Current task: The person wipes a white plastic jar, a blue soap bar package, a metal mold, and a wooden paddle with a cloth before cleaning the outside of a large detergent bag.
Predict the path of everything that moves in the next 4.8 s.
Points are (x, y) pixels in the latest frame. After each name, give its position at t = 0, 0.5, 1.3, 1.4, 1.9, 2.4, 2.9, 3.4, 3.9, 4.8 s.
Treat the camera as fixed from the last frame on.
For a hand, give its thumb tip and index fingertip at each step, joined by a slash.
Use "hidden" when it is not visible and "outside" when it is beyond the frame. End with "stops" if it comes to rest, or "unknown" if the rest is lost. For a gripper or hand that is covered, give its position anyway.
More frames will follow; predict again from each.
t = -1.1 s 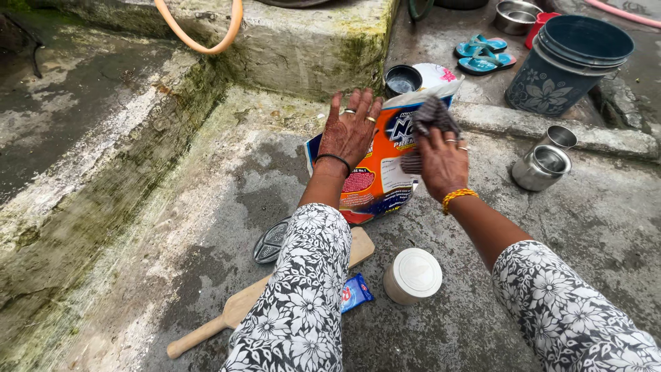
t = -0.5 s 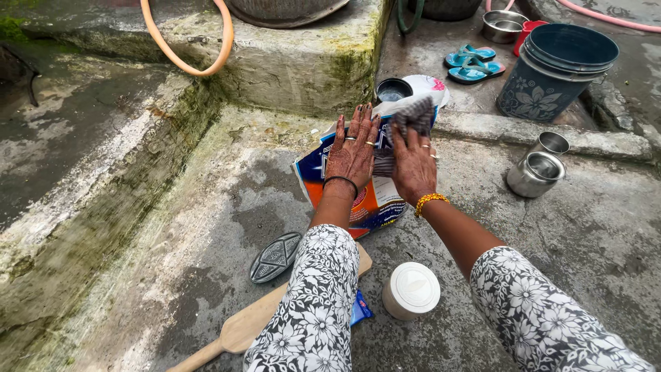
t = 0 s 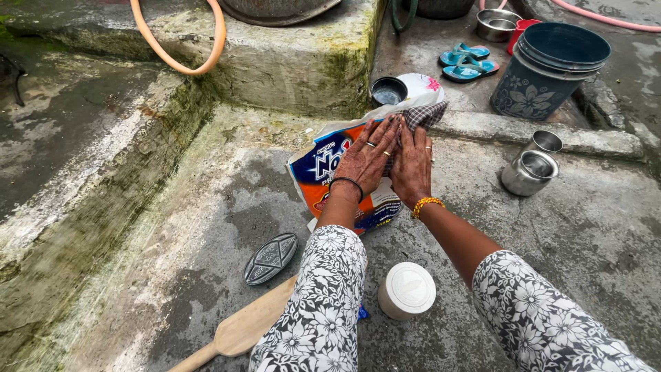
dark checkered cloth: (418, 122) (379, 185) (390, 164) (366, 215) (384, 197) (380, 207) (362, 134) (370, 114) (387, 111) (386, 101)
large orange and blue detergent bag: (364, 170) (359, 167) (358, 167) (360, 170) (355, 171) (354, 173) (356, 182) (357, 188) (359, 185) (359, 179)
left hand: (376, 158)/(398, 128) (353, 190)/(369, 171) (358, 202)/(373, 178) (358, 204)/(367, 186) (354, 208)/(362, 198) (365, 197)/(386, 145) (344, 132)/(352, 135) (357, 139)/(352, 106) (352, 149)/(350, 139) (373, 152)/(365, 116)
right hand: (402, 153)/(403, 122) (387, 182)/(376, 168) (377, 185)/(384, 155) (360, 222)/(358, 186) (398, 215)/(370, 211) (370, 189)/(370, 170) (352, 168)/(354, 126) (371, 141)/(375, 98) (384, 149)/(367, 109) (388, 135)/(363, 108)

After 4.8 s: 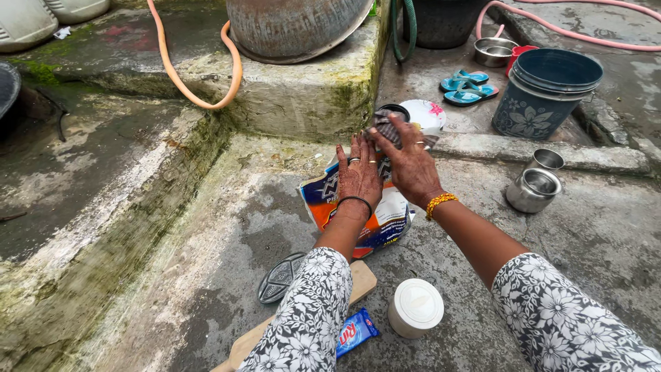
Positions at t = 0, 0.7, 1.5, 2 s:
dark checkered cloth: (389, 126) (421, 130) (361, 221) (367, 261)
large orange and blue detergent bag: (367, 199) (367, 195) (355, 189) (365, 194)
left hand: (380, 173)/(371, 141) (363, 177)/(353, 138) (353, 223)/(366, 189) (363, 249)/(377, 219)
right hand: (393, 157)/(368, 133) (422, 158)/(406, 122) (346, 235)/(352, 205) (373, 280)/(362, 250)

